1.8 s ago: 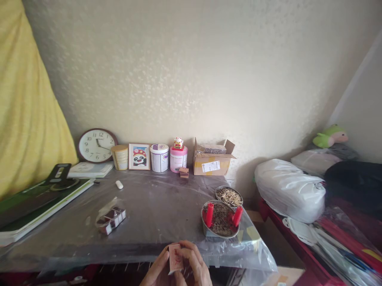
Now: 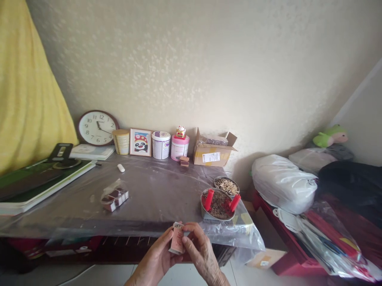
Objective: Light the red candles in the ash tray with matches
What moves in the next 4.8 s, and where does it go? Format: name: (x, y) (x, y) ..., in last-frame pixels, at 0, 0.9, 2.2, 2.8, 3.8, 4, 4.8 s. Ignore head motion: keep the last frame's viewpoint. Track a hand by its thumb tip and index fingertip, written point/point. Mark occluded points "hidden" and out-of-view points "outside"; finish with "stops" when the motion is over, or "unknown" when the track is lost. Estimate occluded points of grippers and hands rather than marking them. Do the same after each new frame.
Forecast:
small brown matchbox: (177, 239) (175, 252) (176, 244) (174, 231) (175, 232) (172, 229) (179, 232)
wooden matchstick: hidden hidden (193, 225) (181, 242) (184, 234) (191, 227) (185, 229)
right hand: (185, 238)/(181, 231) (186, 241)/(179, 243) (195, 228)/(192, 226) (184, 242)/(183, 244) (187, 236)/(187, 239) (194, 230)/(192, 232) (190, 234)/(187, 237)

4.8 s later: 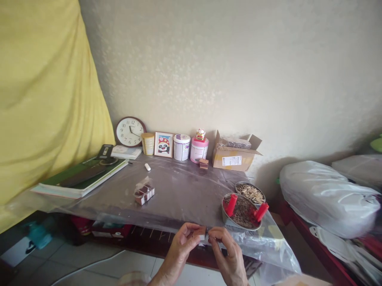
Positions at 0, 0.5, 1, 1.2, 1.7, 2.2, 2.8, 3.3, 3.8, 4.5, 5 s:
small brown matchbox: (202, 234) (201, 231) (200, 228) (201, 228) (201, 228) (197, 227) (198, 230) (199, 231) (197, 225) (193, 224) (194, 223)
wooden matchstick: (208, 233) (208, 229) (206, 225) (208, 225) (212, 223) (223, 219) (225, 220) (220, 235) (227, 219) (233, 220) (238, 213)
left hand: (199, 236)/(200, 229) (199, 235)/(200, 227) (196, 232)/(199, 224) (197, 229)/(200, 224) (197, 228)/(201, 225) (193, 228)/(198, 225) (194, 229)/(198, 227) (197, 231)/(200, 228) (189, 226)/(194, 225) (187, 225)/(192, 223) (186, 224)/(192, 222)
right hand: (213, 239)/(210, 241) (213, 236)/(210, 233) (213, 234)/(209, 229) (214, 232)/(210, 228) (220, 233)/(215, 230) (227, 228)/(224, 224) (231, 228)/(229, 226) (220, 242)/(217, 239) (234, 225)/(231, 227) (240, 225)/(237, 226) (244, 218)/(241, 217)

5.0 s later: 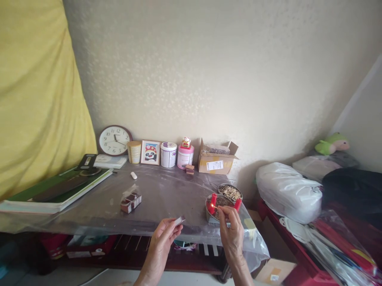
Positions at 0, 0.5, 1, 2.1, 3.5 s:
wooden matchstick: (215, 207) (217, 196) (218, 195) (218, 195) (226, 195)
right hand: (220, 211)/(219, 210) (223, 199)/(221, 198) (223, 197)/(221, 196) (222, 197)/(220, 196) (230, 198)/(230, 197)

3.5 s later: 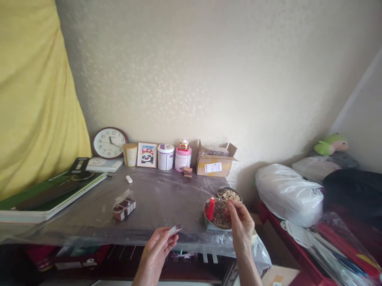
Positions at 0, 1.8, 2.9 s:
small brown matchbox: (174, 230) (189, 242) (182, 253)
wooden matchstick: (225, 200) (241, 196) hidden
left hand: (167, 230)/(173, 230) (181, 239)/(184, 242) (181, 255)/(182, 248)
right hand: (229, 204)/(229, 203) (244, 197)/(242, 199) (185, 261)/(183, 249)

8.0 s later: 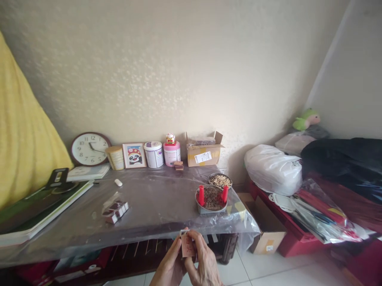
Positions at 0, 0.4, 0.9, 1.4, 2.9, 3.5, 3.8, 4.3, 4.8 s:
small brown matchbox: (187, 244) (180, 245) (181, 259) (182, 262) (182, 262) (183, 261) (183, 261) (184, 262) (181, 256)
left hand: (179, 240)/(186, 230) (176, 237)/(182, 227) (181, 244)/(191, 243) (182, 246)/(191, 240) (184, 244)/(192, 242) (184, 245)/(192, 241) (182, 244)/(190, 237) (184, 246)/(193, 245) (181, 243)/(190, 243)
right hand: (191, 256)/(185, 234) (188, 246)/(186, 233) (193, 247)/(187, 251) (194, 250)/(188, 255) (194, 250)/(192, 255) (194, 250)/(193, 254) (196, 247)/(193, 252) (191, 247)/(188, 250) (192, 239)/(193, 244)

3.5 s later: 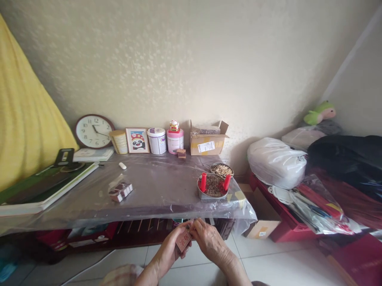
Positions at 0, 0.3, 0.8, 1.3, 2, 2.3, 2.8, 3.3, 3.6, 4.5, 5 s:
small brown matchbox: (183, 239) (183, 239) (184, 240) (182, 235) (179, 227) (179, 226) (184, 223) (185, 214) (185, 215) (185, 213) (186, 210)
wooden matchstick: hidden hidden hidden (189, 222) (189, 218) (190, 216) (192, 212) (193, 208) (194, 210) (191, 210) (194, 206)
left hand: (185, 226)/(192, 223) (183, 225)/(190, 219) (185, 227)/(193, 227) (183, 224)/(191, 224) (177, 218)/(184, 211) (176, 216)/(182, 213) (179, 216)/(184, 210) (179, 215)/(184, 209) (181, 216)/(185, 210) (183, 214)/(184, 210) (182, 211)/(184, 209)
right hand: (194, 231)/(192, 234) (196, 228)/(193, 233) (192, 228)/(189, 231) (193, 221)/(193, 225) (190, 225)/(192, 215) (178, 241)/(184, 214) (188, 229)/(189, 216) (203, 213)/(201, 208) (202, 214)/(201, 210) (197, 215)/(193, 214) (200, 211)/(196, 211)

